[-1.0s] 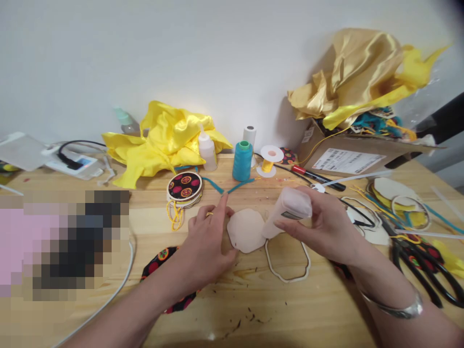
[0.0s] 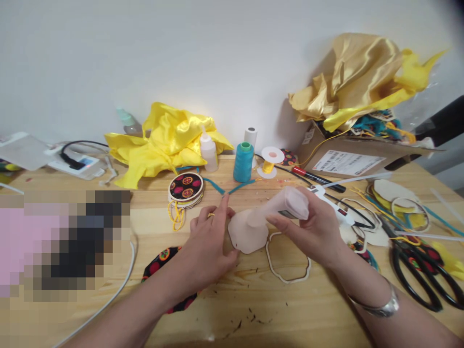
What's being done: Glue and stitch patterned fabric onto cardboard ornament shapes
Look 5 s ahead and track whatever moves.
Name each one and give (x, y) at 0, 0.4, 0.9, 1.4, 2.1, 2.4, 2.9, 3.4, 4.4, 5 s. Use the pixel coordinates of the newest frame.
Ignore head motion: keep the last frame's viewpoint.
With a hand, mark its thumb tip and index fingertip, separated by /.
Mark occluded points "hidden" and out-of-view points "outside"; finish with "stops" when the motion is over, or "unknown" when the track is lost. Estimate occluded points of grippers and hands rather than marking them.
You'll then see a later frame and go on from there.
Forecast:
translucent glue bottle: (281, 206) (282, 207) (278, 211) (277, 212) (278, 213) (273, 233) (238, 226) (234, 196) (217, 158) (218, 163)
left hand: (234, 245)/(231, 195) (235, 245)/(233, 194) (234, 246)/(235, 195) (235, 245)/(235, 195) (235, 246)/(234, 197) (235, 223)/(235, 205) (240, 234)/(245, 219) (226, 234)/(216, 198) (209, 216)/(202, 198) (212, 215)/(210, 200)
right hand: (269, 215)/(279, 211) (271, 216)/(279, 210) (267, 223)/(276, 218) (266, 222)/(275, 218) (268, 223)/(276, 219) (283, 239)/(271, 226) (258, 240)/(255, 213) (231, 208)/(233, 202) (216, 172)/(221, 169) (269, 183)/(267, 187)

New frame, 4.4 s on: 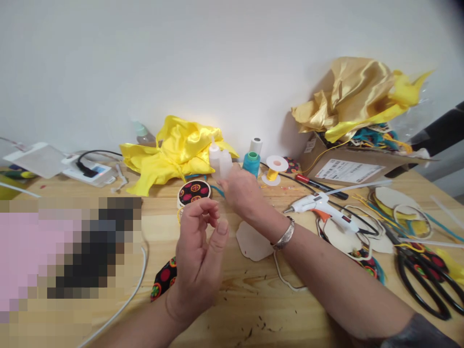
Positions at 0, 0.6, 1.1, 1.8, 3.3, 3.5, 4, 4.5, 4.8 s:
scalloped cardboard shape: (254, 242) (254, 242) (254, 242) (254, 242) (254, 242) (256, 235) (256, 232) stops
teal tassel with yellow loop: (246, 194) (246, 194) (243, 194) (244, 210) (226, 223) (226, 220) (238, 221) (258, 236) (264, 240)
left hand: (224, 223)/(217, 205) (225, 221)/(223, 207) (225, 222)/(225, 208) (250, 226)/(241, 199) (231, 220)/(228, 231) (231, 216)/(228, 227) (241, 219)/(242, 230) (258, 232)/(259, 244) (264, 240)/(270, 239)
right hand: (224, 179)/(228, 177) (275, 191)/(272, 194) (271, 187)/(266, 190) (253, 208)/(249, 214) (293, 239)/(282, 220) (293, 245)/(281, 222) (275, 235)/(267, 219) (266, 231)/(263, 241) (269, 236)/(271, 247)

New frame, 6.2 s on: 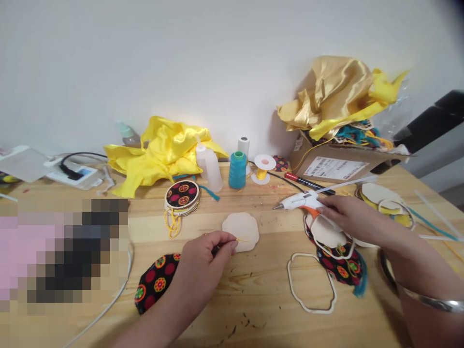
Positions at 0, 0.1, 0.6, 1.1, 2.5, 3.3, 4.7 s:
teal tassel with yellow loop: (238, 242) (238, 241) (236, 243) (226, 258) (240, 251) stops
white hot glue gun: (309, 201) (312, 198) (311, 196) (290, 220) (287, 237) stops
left hand: (234, 242)/(239, 245) (233, 242)/(237, 245) (233, 243)/(238, 248) (231, 251)/(238, 256) (236, 256)/(236, 270) stops
right hand: (319, 207)/(317, 211) (325, 207)/(325, 213) (323, 219)/(308, 213) (294, 230)/(288, 227) (281, 254)/(293, 253) (279, 253)/(293, 252) (278, 250)/(287, 250)

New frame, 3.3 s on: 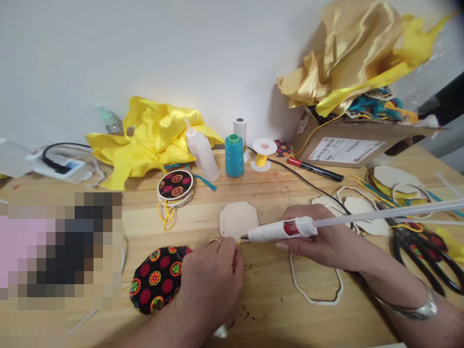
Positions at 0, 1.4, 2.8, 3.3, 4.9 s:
teal tassel with yellow loop: (239, 243) (239, 243) (240, 244) (240, 249) (218, 264)
white hot glue gun: (288, 229) (286, 229) (287, 226) (303, 190) (304, 187)
black patterned fabric piece: (160, 279) (160, 279) (160, 279) (160, 279) (174, 278)
left hand: (232, 247)/(232, 260) (232, 248)/(233, 259) (235, 247)/(235, 259) (248, 254)/(242, 251) (166, 260)/(166, 257)
right hand: (279, 246)/(295, 244) (278, 242)/(288, 241) (278, 241)/(291, 241) (299, 194)/(306, 205) (313, 181)/(324, 176)

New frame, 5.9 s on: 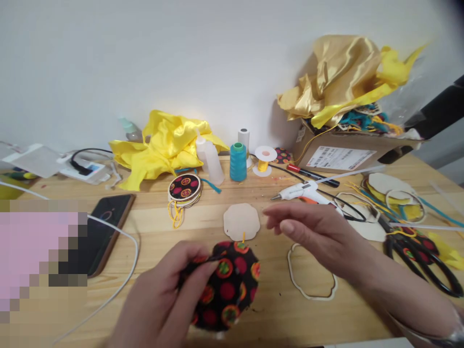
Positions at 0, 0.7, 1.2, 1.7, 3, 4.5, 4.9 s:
black patterned fabric piece: (220, 287) (242, 241) (227, 212) (197, 226) (188, 230) stops
black patterned fabric piece: (245, 266) (261, 226) (265, 220) (272, 215) (244, 226) (242, 221) (242, 221)
left hand: (212, 266)/(208, 266) (234, 219)/(236, 224) (216, 203)/(217, 209) (188, 212)/(188, 223) (237, 223)/(247, 219) (227, 222)/(226, 230) (227, 223)/(226, 231)
right hand: (278, 220)/(264, 216) (256, 217)/(260, 226) (266, 204)/(273, 219) (273, 198)/(273, 210) (258, 211)/(254, 215) (254, 210)/(260, 220) (254, 210)/(259, 220)

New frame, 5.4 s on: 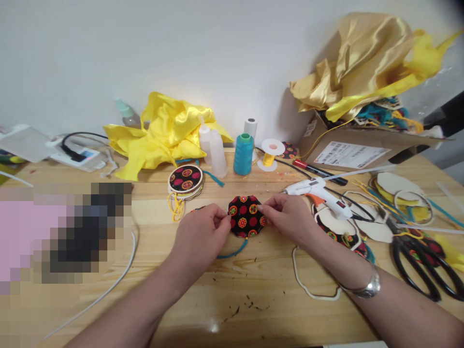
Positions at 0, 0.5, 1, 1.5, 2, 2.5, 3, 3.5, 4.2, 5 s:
left hand: (229, 217)/(229, 223) (230, 216)/(228, 223) (234, 217)/(236, 210) (240, 228)/(247, 213) (241, 227)/(249, 214) (242, 227)/(251, 216) (236, 222)/(243, 205) (236, 222)/(243, 206) (231, 216)/(239, 210) (235, 222)/(241, 216)
right hand: (259, 205)/(262, 214) (259, 205)/(258, 211) (270, 209)/(261, 209) (275, 207)/(264, 194) (274, 209)/(262, 195) (273, 208)/(262, 196) (257, 222)/(246, 206) (257, 223)/(247, 206) (259, 217)/(245, 210) (254, 222)/(243, 220)

